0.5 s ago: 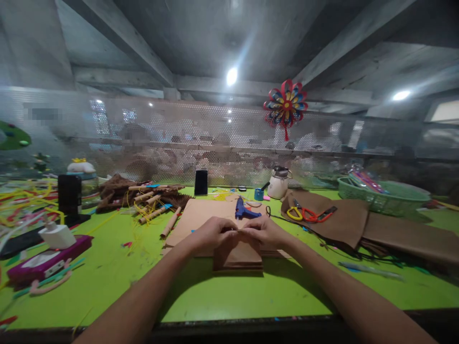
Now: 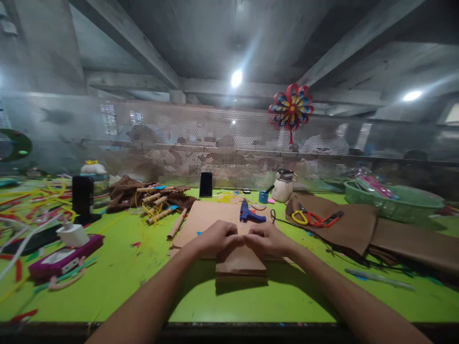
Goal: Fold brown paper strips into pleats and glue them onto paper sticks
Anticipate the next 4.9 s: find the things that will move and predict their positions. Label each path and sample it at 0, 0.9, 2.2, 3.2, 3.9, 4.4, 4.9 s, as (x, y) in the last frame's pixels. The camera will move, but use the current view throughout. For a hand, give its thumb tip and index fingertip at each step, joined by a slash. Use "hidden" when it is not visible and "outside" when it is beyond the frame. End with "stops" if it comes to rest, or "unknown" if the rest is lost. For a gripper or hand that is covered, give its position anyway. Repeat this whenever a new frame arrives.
folded stack of brown paper strips: (241, 260) (243, 252) stops
left hand: (244, 238)/(234, 245) (237, 234)/(228, 245) (239, 223)/(242, 226) (240, 237)/(239, 238) (239, 238)/(240, 239) (234, 244)/(240, 241) (232, 244)/(240, 246)
right hand: (247, 237)/(253, 246) (251, 230)/(259, 240) (254, 237)/(251, 240) (248, 240)/(250, 242) (254, 240)/(254, 241) (262, 243)/(259, 244) (263, 243)/(259, 246)

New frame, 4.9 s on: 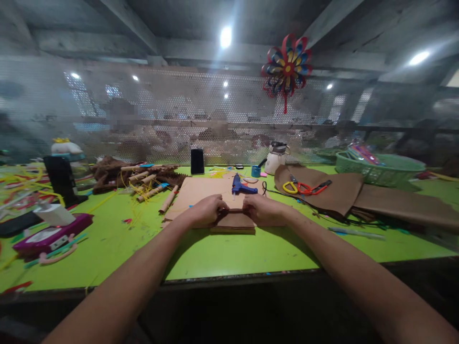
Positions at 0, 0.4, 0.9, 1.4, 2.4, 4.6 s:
folded stack of brown paper strips: (234, 220) (227, 227) (229, 223) (232, 220) (239, 224) (235, 204)
left hand: (221, 215)/(229, 217) (227, 202)/(219, 214) (231, 206)/(229, 215) (232, 205)/(232, 210) (236, 208)/(238, 212) (226, 189)/(233, 195)
right hand: (251, 212)/(248, 215) (243, 205)/(240, 208) (240, 201)/(240, 205) (239, 200)/(234, 196) (239, 205)/(239, 206) (247, 196)/(238, 196)

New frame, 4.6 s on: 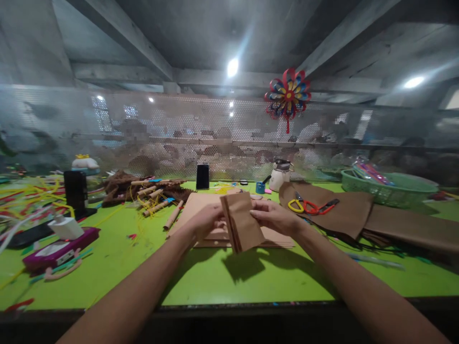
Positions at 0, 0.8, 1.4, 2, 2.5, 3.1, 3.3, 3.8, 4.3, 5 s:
folded stack of brown paper strips: (242, 222) (236, 244) (237, 245) (236, 244) (235, 243) (235, 244) (235, 243) (233, 245) (238, 235) (234, 240)
left hand: (233, 206)/(239, 212) (234, 231)/(231, 232) (230, 235)/(230, 234) (217, 237)/(226, 236) (216, 235)/(223, 238) (214, 236)/(220, 238) (213, 237)/(221, 237) (217, 234)/(219, 236) (226, 224)/(226, 223) (238, 223)/(233, 234)
right hand: (253, 214)/(244, 213) (242, 233)/(243, 236) (244, 234)/(244, 234) (252, 235)/(251, 237) (244, 237)/(246, 233) (252, 236)/(248, 236) (256, 238)/(249, 237) (250, 236)/(246, 236) (251, 223)/(245, 221) (247, 221)/(238, 222)

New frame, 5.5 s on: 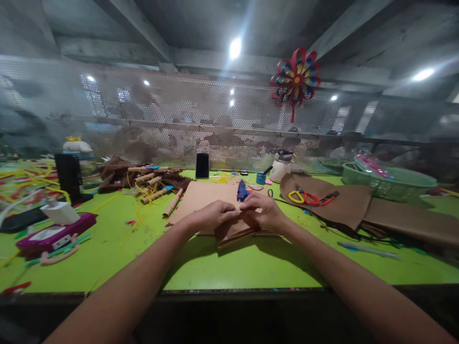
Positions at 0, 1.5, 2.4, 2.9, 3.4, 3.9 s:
folded stack of brown paper strips: (236, 228) (243, 225) (252, 221) (251, 217) (269, 232) (244, 226)
left hand: (241, 215)/(235, 224) (240, 218)/(235, 223) (242, 216)/(233, 225) (238, 210)/(231, 219) (248, 226)/(248, 236) (232, 197)/(237, 200)
right hand: (245, 213)/(241, 211) (246, 213)/(250, 215) (260, 204)/(262, 208) (262, 195)/(262, 199) (267, 225)/(252, 218) (250, 218)/(254, 224)

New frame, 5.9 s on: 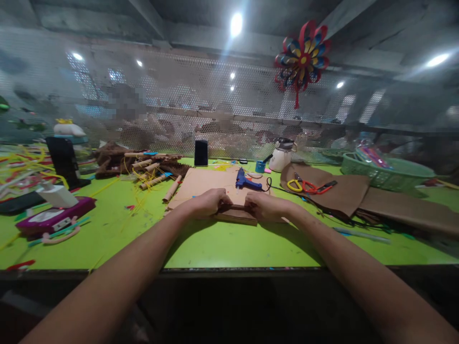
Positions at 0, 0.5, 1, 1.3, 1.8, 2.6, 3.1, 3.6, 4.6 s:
right hand: (255, 212)/(249, 212) (253, 214)/(249, 212) (248, 209)/(242, 208) (247, 202)/(242, 204) (242, 199)/(240, 202) (243, 202)/(242, 202) (245, 205)/(248, 204) (247, 201)/(253, 202) (245, 203)/(248, 207)

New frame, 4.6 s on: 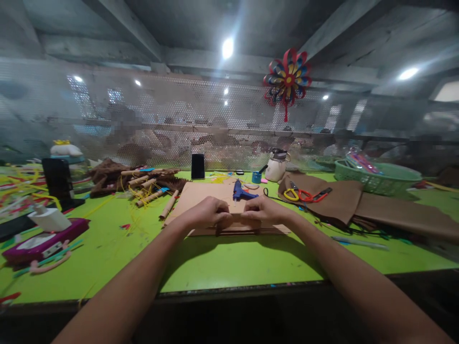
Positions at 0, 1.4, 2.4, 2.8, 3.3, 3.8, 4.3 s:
folded stack of brown paper strips: (237, 224) (236, 220) (236, 227) (236, 228) (237, 227) (237, 227) (226, 228)
left hand: (228, 216)/(225, 222) (226, 198)/(230, 203) (232, 220)/(232, 226) (229, 222)/(233, 226) (218, 225)/(233, 226) (221, 223)/(231, 225) (232, 211)/(232, 221)
right hand: (243, 216)/(247, 220) (241, 217)/(240, 219) (242, 221)/(241, 225) (248, 221)/(246, 224) (256, 224)/(252, 224) (255, 222)/(253, 223) (243, 213)/(243, 216)

